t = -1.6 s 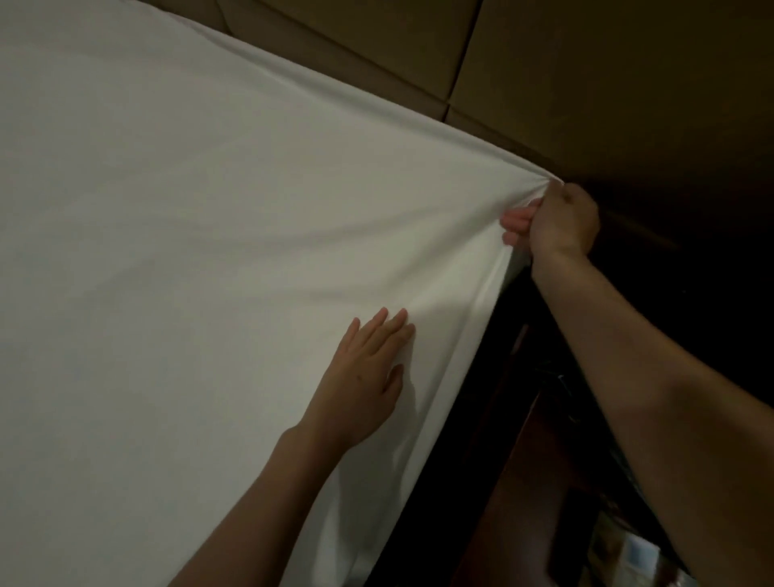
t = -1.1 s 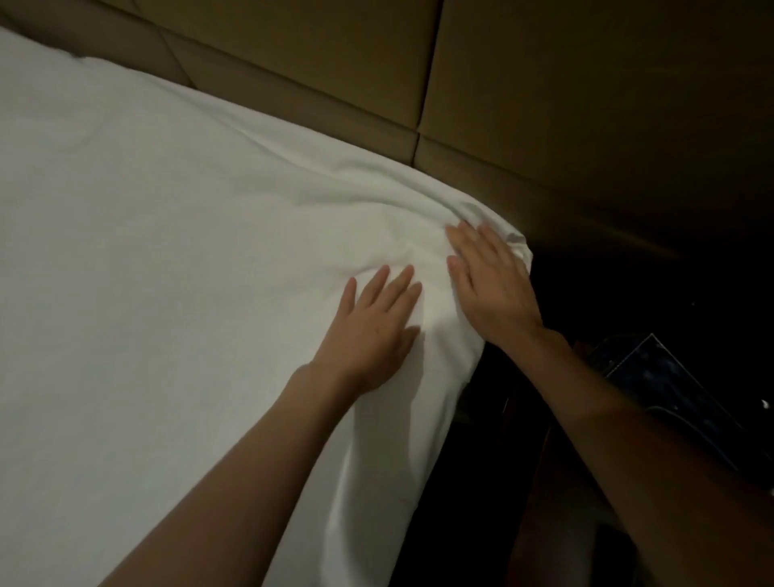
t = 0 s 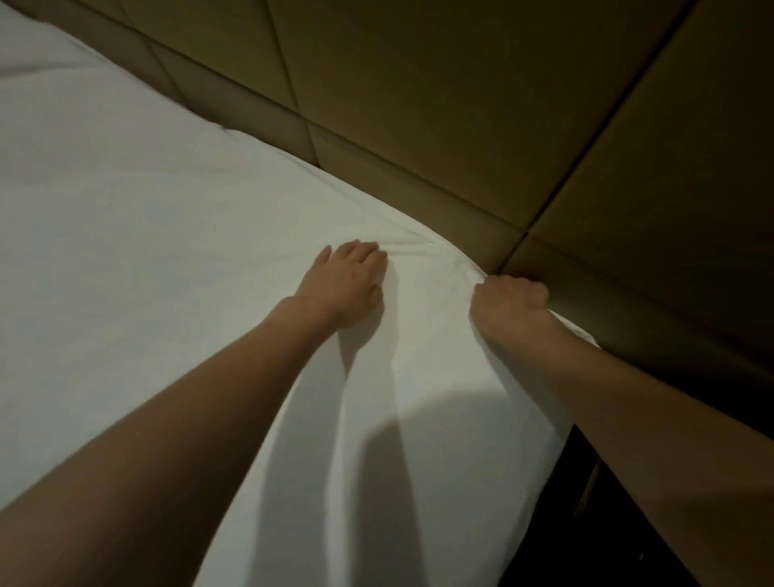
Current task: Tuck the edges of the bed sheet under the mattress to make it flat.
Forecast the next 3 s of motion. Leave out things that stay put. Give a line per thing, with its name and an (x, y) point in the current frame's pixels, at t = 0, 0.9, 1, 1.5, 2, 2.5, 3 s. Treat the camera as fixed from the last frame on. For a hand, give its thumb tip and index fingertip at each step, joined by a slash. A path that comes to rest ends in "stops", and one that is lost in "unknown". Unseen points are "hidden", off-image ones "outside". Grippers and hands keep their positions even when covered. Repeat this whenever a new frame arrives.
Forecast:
white bed sheet: (230, 266) (163, 220) (158, 228) (150, 226) (169, 223) (173, 198) (306, 266)
left hand: (378, 279)/(384, 243) (339, 189)/(340, 186) (336, 187)/(340, 190) (289, 185)/(298, 171) (288, 199)/(303, 175) (321, 177)/(324, 176) (292, 157)/(284, 165)
right hand: (483, 288)/(483, 286) (378, 238)/(384, 236) (358, 215)/(356, 207) (331, 184)/(327, 182) (338, 175)/(337, 158) (321, 208)/(340, 205) (356, 207)/(366, 219)

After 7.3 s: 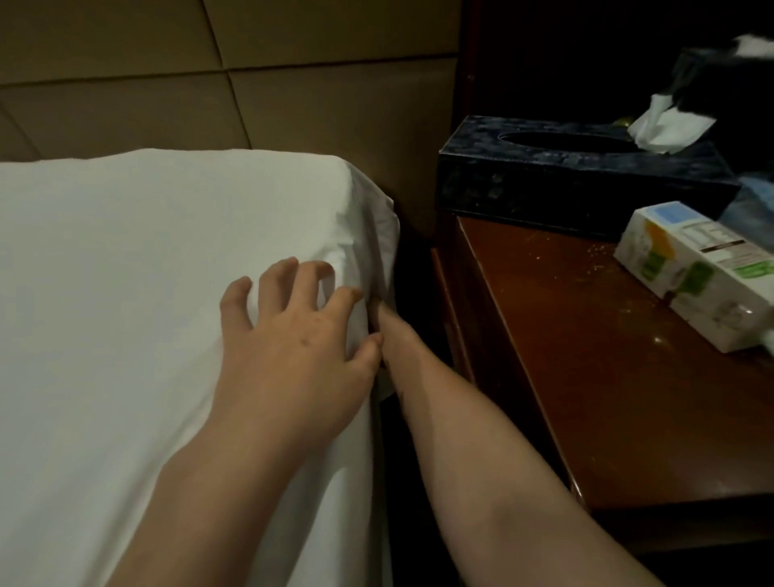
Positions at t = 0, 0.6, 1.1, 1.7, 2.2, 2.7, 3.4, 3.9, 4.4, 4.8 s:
white bed sheet: (157, 327) (143, 327) (64, 391) outside outside hidden hidden hidden hidden hidden
left hand: (385, 311)/(364, 270) (375, 322)/(364, 271) (403, 425)/(377, 340) (383, 473)/(360, 401) unknown

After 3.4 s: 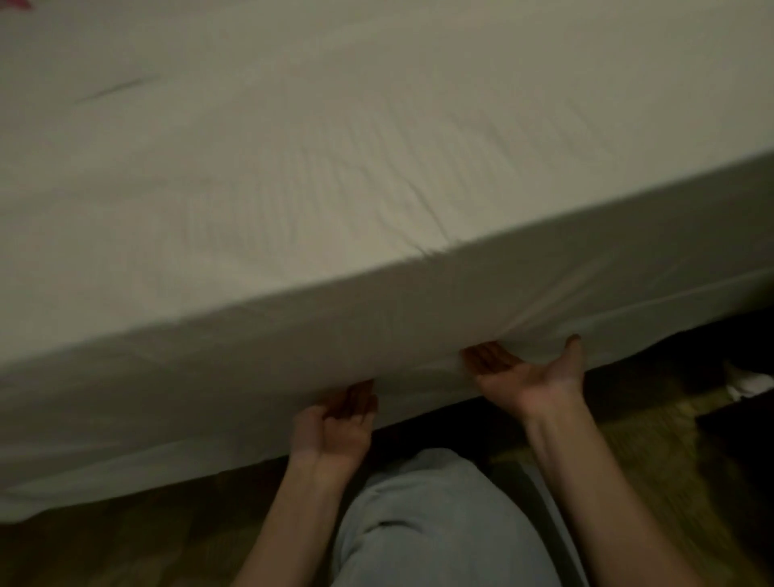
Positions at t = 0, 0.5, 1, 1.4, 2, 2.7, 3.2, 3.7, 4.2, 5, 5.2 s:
white bed sheet: (363, 194) (316, 212) (174, 228) (80, 245) outside (163, 217) stops
left hand: (350, 399)/(354, 381) (286, 417)/(287, 405) (258, 426)/(245, 411) (121, 466)/(106, 459) outside outside/(6, 470) outside unknown
right hand: (565, 318)/(482, 330) (516, 350)/(471, 351) (270, 424)/(269, 395) (267, 422)/(234, 418) (190, 443)/(157, 440) (92, 463)/(87, 464) outside unknown

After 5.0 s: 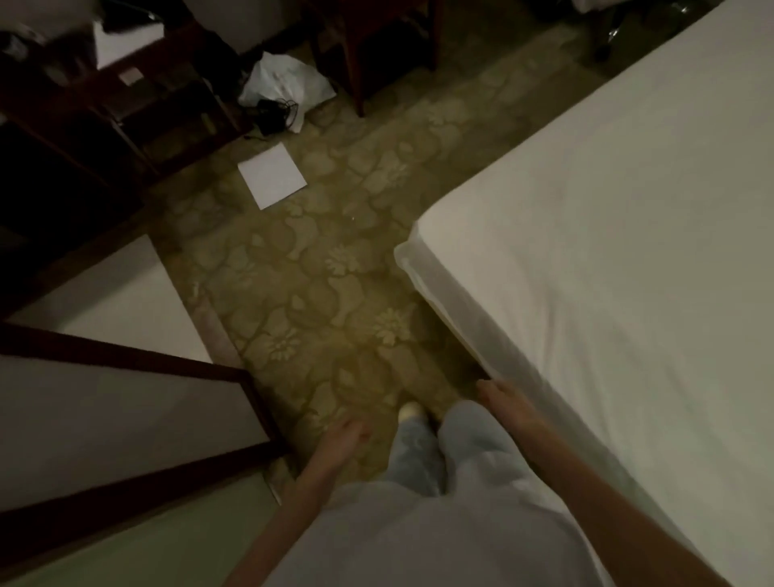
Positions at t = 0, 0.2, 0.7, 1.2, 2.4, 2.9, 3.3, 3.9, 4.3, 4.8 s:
left hand: (364, 426)/(374, 433) (370, 332)/(379, 338) (316, 140)/(325, 154) (354, 24)/(358, 27) outside outside outside outside outside outside
right hand: (479, 382)/(472, 392) (467, 355)/(461, 366) (408, 167)/(405, 176) (439, 33)/(431, 46) outside outside outside outside outside outside

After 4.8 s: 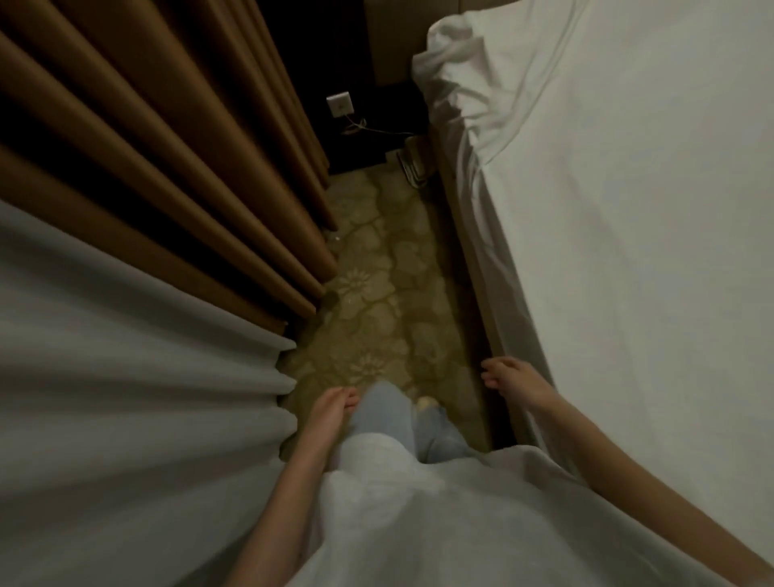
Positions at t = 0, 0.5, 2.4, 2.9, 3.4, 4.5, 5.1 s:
white bed sheet: (641, 218) (641, 218) (557, 21) outside (551, 5) (631, 3) (642, 9)
left hand: (347, 389)/(358, 390) (335, 208)/(342, 209) (442, 41)/(438, 55) unknown
right hand: (486, 362)/(479, 367) (456, 160)/(447, 171) (484, 34)/(486, 38) outside/(471, 7) (463, 9)/(458, 23) outside outside/(582, 5)

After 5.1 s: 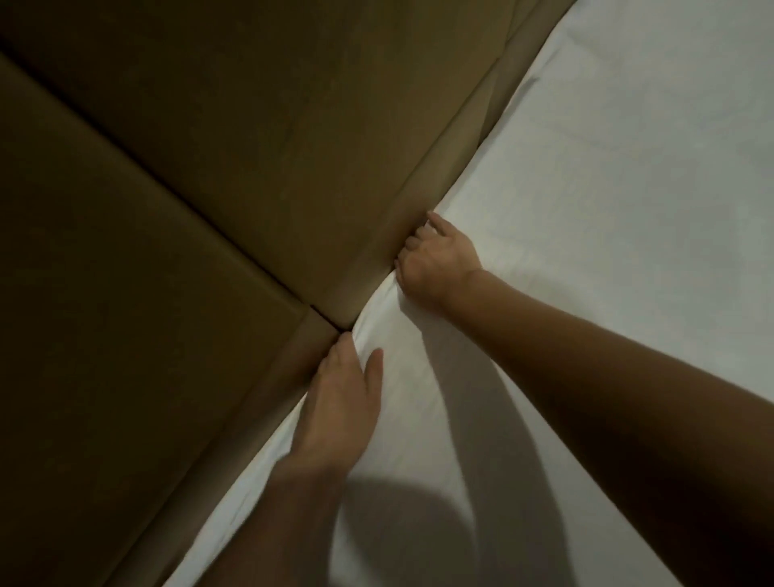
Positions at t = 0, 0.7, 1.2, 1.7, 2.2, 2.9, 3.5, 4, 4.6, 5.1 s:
white bed sheet: (605, 278) (538, 357) (478, 514) outside outside outside outside outside outside outside
left hand: (379, 351)/(353, 331) (321, 444)/(292, 421) outside outside outside outside outside outside outside outside
right hand: (396, 266)/(403, 262) (302, 381)/(325, 367) outside/(219, 563) outside outside outside outside outside outside outside

